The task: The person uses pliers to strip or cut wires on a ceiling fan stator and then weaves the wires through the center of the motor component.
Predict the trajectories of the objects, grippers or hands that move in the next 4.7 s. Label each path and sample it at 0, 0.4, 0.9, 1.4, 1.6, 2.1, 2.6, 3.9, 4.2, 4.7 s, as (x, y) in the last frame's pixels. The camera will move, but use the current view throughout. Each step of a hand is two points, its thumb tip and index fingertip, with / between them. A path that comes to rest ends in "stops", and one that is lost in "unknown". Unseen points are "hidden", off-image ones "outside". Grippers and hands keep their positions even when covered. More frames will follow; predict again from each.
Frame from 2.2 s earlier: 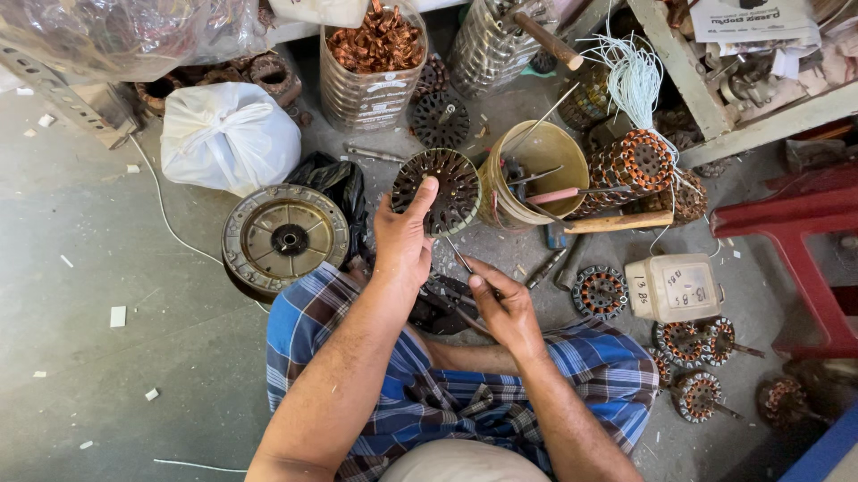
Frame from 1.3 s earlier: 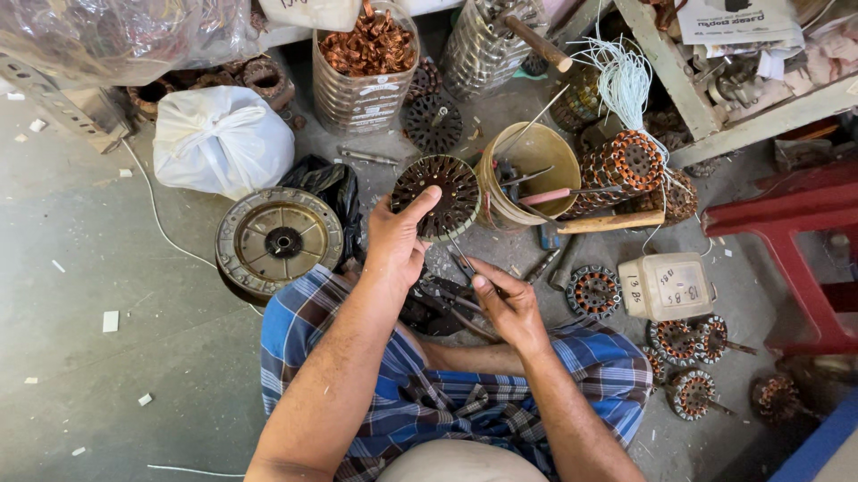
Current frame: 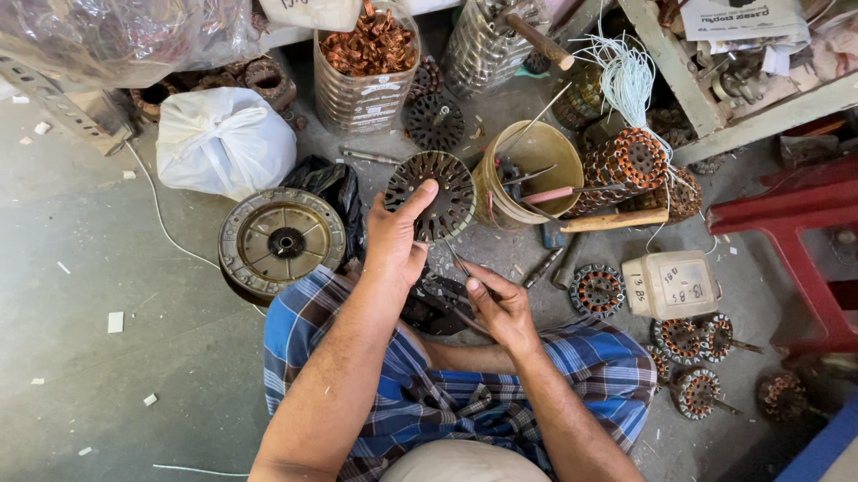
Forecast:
dark round slotted stator core: (432, 197) (418, 190) (424, 190) (429, 195) (421, 186) (431, 194) (432, 196) (435, 179) (439, 191) (434, 202)
left hand: (430, 186)/(415, 177) (420, 178)/(395, 160) (417, 177)/(410, 175) (425, 185)/(420, 175) (422, 176)/(403, 166) (395, 171)/(399, 172) (397, 175)/(408, 170) (414, 187)/(398, 178) (416, 190)/(402, 183) (425, 180)/(422, 173)
right hand: (468, 282)/(460, 263) (471, 291)/(465, 273) (467, 289)/(461, 271) (462, 282)/(450, 263) (455, 290)/(446, 272) (465, 292)/(456, 274) (462, 290)/(456, 274) (481, 292)/(470, 261) (487, 289)/(480, 258) (478, 293)/(472, 269)

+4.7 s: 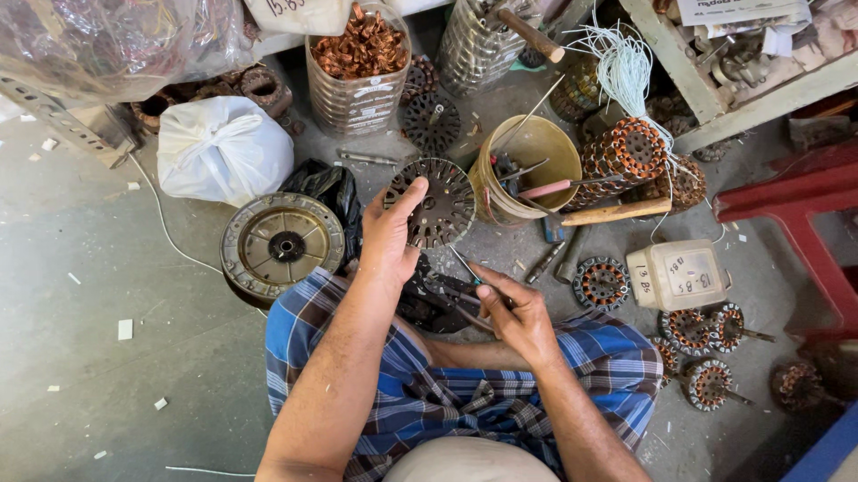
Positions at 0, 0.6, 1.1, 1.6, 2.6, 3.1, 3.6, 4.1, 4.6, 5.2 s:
dark round slotted stator core: (430, 202) (454, 214) (453, 224) (441, 204) (426, 204) (409, 199) (434, 195) (437, 201) (431, 194) (436, 202)
thin screwdriver-like metal tool: (473, 274) (495, 271) (498, 278) (497, 263) (467, 274) (466, 294) (467, 273) (463, 275) (462, 277) (473, 274)
left hand: (420, 181)/(419, 173) (450, 200)/(442, 188) (443, 196)/(446, 190) (418, 186)/(418, 183) (410, 185)/(408, 184) (387, 186)/(384, 184) (406, 181)/(411, 179) (412, 187)/(419, 185) (402, 178)/(405, 178) (381, 172)/(407, 174)
right hand: (479, 292)/(473, 268) (490, 279)/(489, 257) (499, 289)/(487, 269) (499, 277)/(495, 255) (467, 284)/(460, 262) (470, 298)/(466, 278) (472, 290)/(465, 270) (463, 285)/(457, 264) (468, 289)/(461, 269) (478, 288)/(468, 274)

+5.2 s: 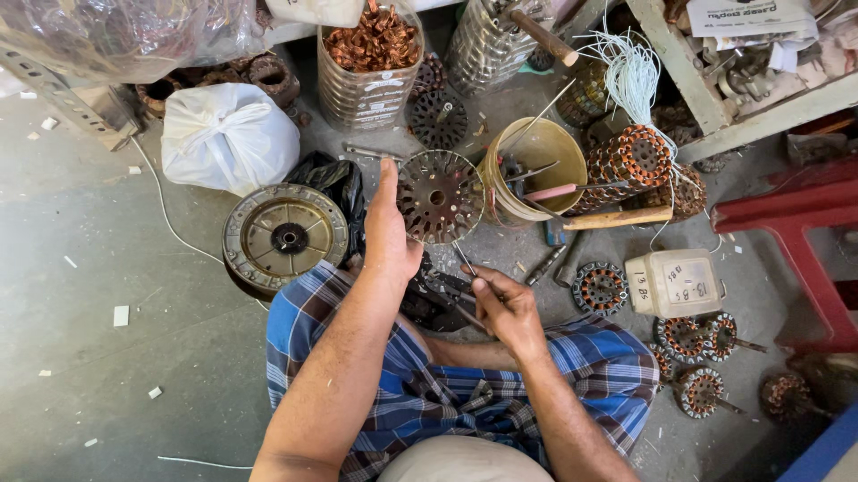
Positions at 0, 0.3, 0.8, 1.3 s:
left hand: (384, 165)/(410, 168) (394, 168)/(405, 174) (396, 171)/(408, 180) (397, 178)/(409, 183)

